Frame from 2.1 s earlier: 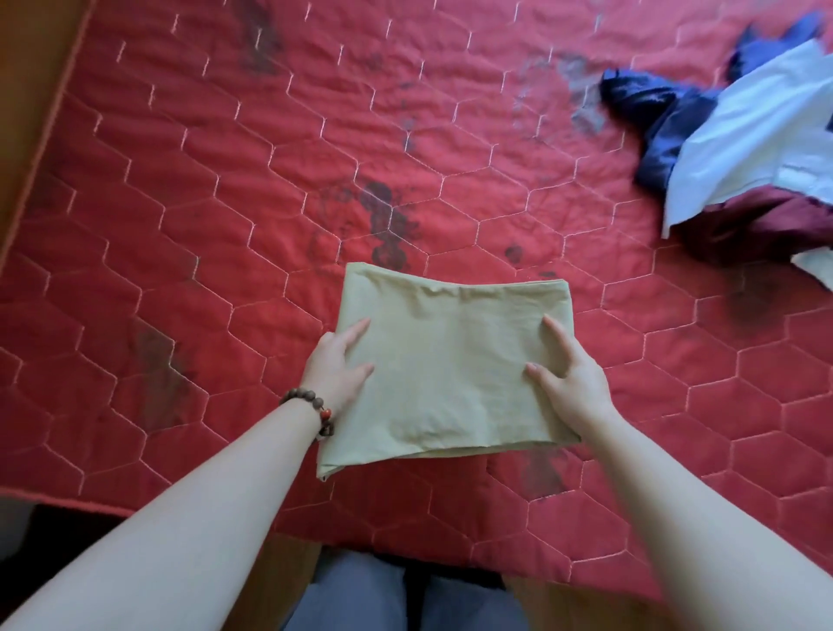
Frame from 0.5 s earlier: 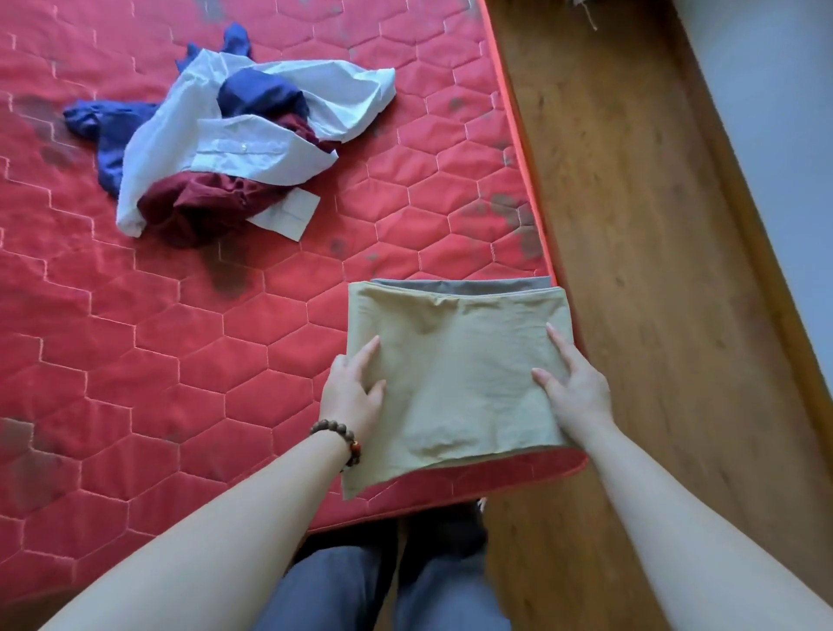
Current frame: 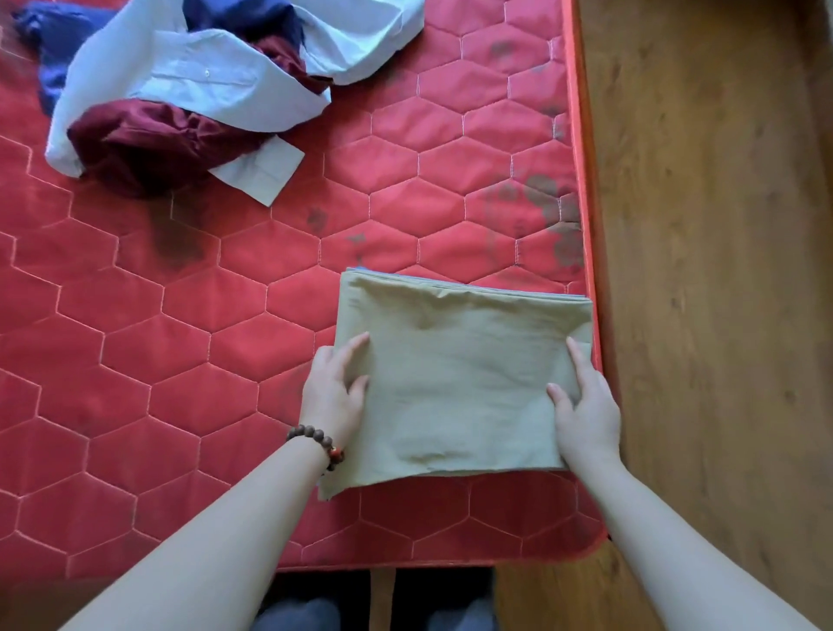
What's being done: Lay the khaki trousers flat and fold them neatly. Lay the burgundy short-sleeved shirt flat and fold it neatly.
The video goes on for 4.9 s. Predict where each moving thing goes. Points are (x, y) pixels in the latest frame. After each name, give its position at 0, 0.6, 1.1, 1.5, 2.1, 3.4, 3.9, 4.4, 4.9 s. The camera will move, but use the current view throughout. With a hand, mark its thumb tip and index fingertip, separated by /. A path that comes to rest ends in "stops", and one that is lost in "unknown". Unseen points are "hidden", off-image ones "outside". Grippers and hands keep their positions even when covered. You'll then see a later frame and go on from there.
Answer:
burgundy short-sleeved shirt: (156, 146) (156, 146) (156, 146) (156, 146) (156, 146) (156, 146) (156, 146) (156, 146) (135, 143)
left hand: (360, 377)/(366, 331) (369, 350)/(362, 334) (409, 337)/(412, 289) (417, 325)/(407, 280) (412, 409)/(405, 358) (67, 308)/(15, 203) outside outside outside
right hand: (552, 386)/(568, 339) (554, 380)/(599, 336) (426, 359)/(427, 312) (494, 345)/(515, 303) (443, 406)/(448, 361) (392, 292)/(402, 226) outside/(53, 233) (30, 171)/(64, 131) (137, 100)/(143, 107)

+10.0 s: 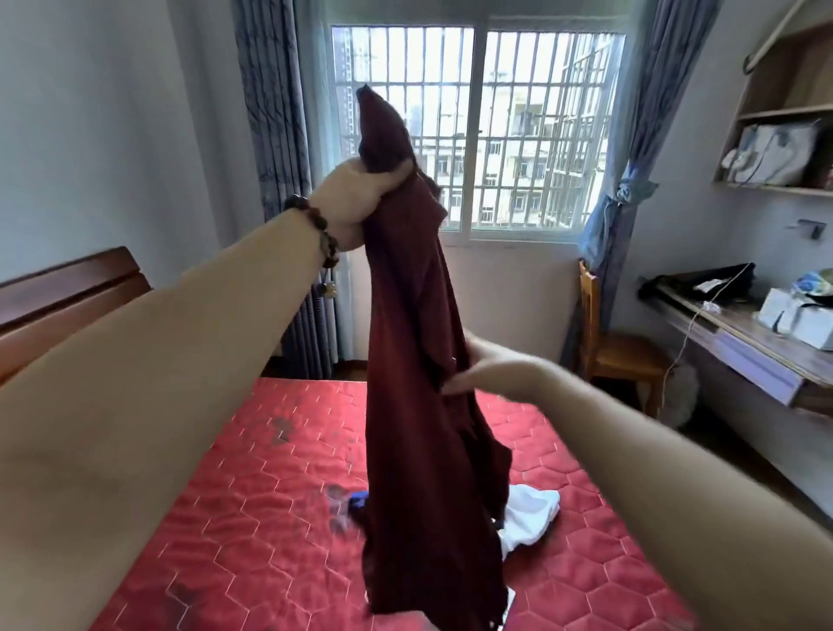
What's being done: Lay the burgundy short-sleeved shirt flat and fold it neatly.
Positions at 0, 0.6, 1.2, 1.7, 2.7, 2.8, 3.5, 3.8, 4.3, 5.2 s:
burgundy short-sleeved shirt: (423, 397) (400, 442) (423, 384) (467, 423) (429, 413) (436, 416) (441, 423) (443, 430) (427, 427) (453, 418)
left hand: (415, 175)/(422, 184) (430, 318)/(431, 305) (363, 225)/(369, 219) (446, 294)/(453, 284) (398, 320)/(415, 293) (409, 303)/(418, 293) (380, 288)/(385, 309) (406, 262)/(416, 270) (421, 263)/(426, 270) (443, 309)/(440, 304)
right hand: (434, 395)/(423, 333) (404, 272)/(399, 270) (482, 338)/(473, 335) (425, 239)/(436, 256) (431, 229)/(446, 238) (435, 234)/(446, 243) (528, 234)/(526, 266) (522, 264)/(515, 288) (445, 285)/(453, 306) (463, 235)/(458, 239)

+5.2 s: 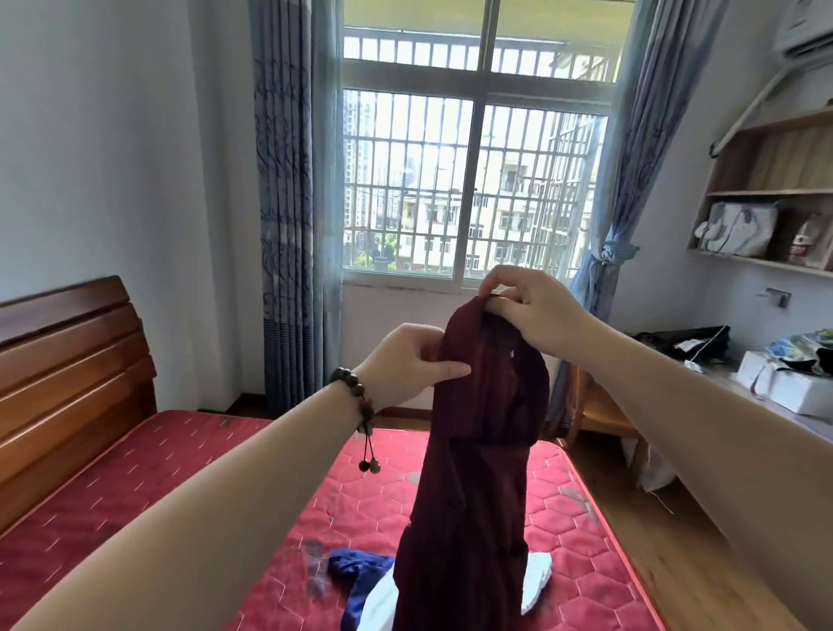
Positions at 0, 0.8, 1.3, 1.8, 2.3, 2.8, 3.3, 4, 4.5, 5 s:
burgundy short-sleeved shirt: (471, 481) (453, 472) (451, 477) (443, 468) (432, 463) (439, 465) (459, 476) (465, 497) (486, 501) (506, 517)
left hand: (463, 369)/(458, 363) (406, 285)/(409, 304) (384, 323)/(387, 332) (371, 272)/(371, 297) (359, 265)/(366, 289) (346, 274)/(356, 294) (395, 325)/(391, 326) (493, 342)/(477, 337) (491, 355)/(478, 337) (530, 394)/(497, 420)
right hand: (484, 299)/(481, 303) (502, 324)/(488, 338) (538, 336)/(521, 331) (530, 329)/(523, 335) (520, 290)/(513, 313) (521, 307)/(523, 318) (525, 336)/(516, 335) (496, 322)/(482, 335) (512, 337)/(510, 323) (504, 338)/(492, 338)

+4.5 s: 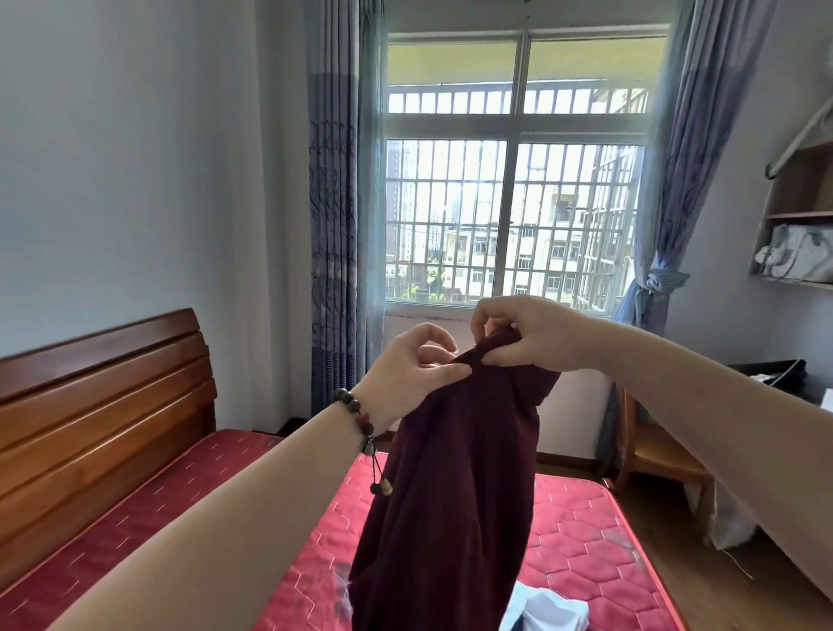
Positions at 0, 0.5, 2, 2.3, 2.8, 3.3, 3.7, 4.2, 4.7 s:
burgundy short-sleeved shirt: (453, 501) (473, 518) (280, 585) outside outside outside outside outside outside
left hand: (465, 372)/(454, 356) (500, 408)/(477, 433) (185, 465)/(178, 472) (45, 532)/(26, 540) outside outside outside unknown
right hand: (482, 356)/(478, 343) (483, 358)/(472, 358) (323, 385)/(326, 384) (177, 385)/(184, 383) (84, 367)/(97, 361) (213, 430)/(224, 422) (184, 616)/(195, 605) outside outside

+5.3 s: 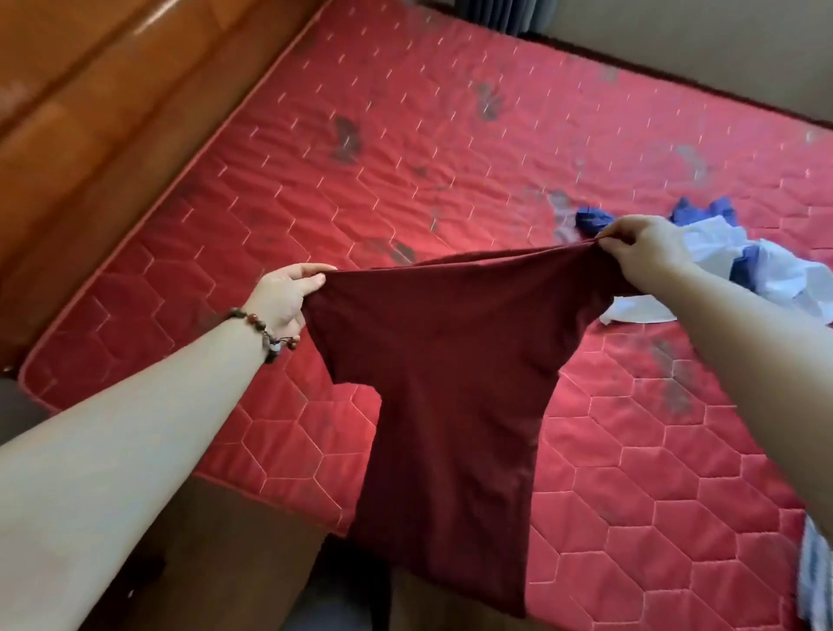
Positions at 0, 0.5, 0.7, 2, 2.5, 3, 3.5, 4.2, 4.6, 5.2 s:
burgundy short-sleeved shirt: (462, 410) (451, 381) (456, 370) (458, 361) (458, 361) (458, 361) (458, 361) (474, 364) (472, 356) (472, 353)
left hand: (322, 283)/(334, 274) (351, 259)/(351, 257) (384, 262)/(370, 254) (453, 270)/(443, 246) (419, 333)/(413, 308) (392, 388)/(381, 360) (397, 498)/(392, 460) (384, 500)/(387, 476) (424, 483)/(417, 459) (428, 478)/(416, 456)
right hand: (601, 242)/(596, 241) (514, 245)/(518, 235) (486, 258)/(490, 239) (483, 270)/(487, 251) (496, 335)/(509, 316) (473, 414)/(492, 394) (456, 495)/(475, 466) (422, 503)/(424, 469) (448, 475)/(431, 483) (441, 474)/(425, 472)

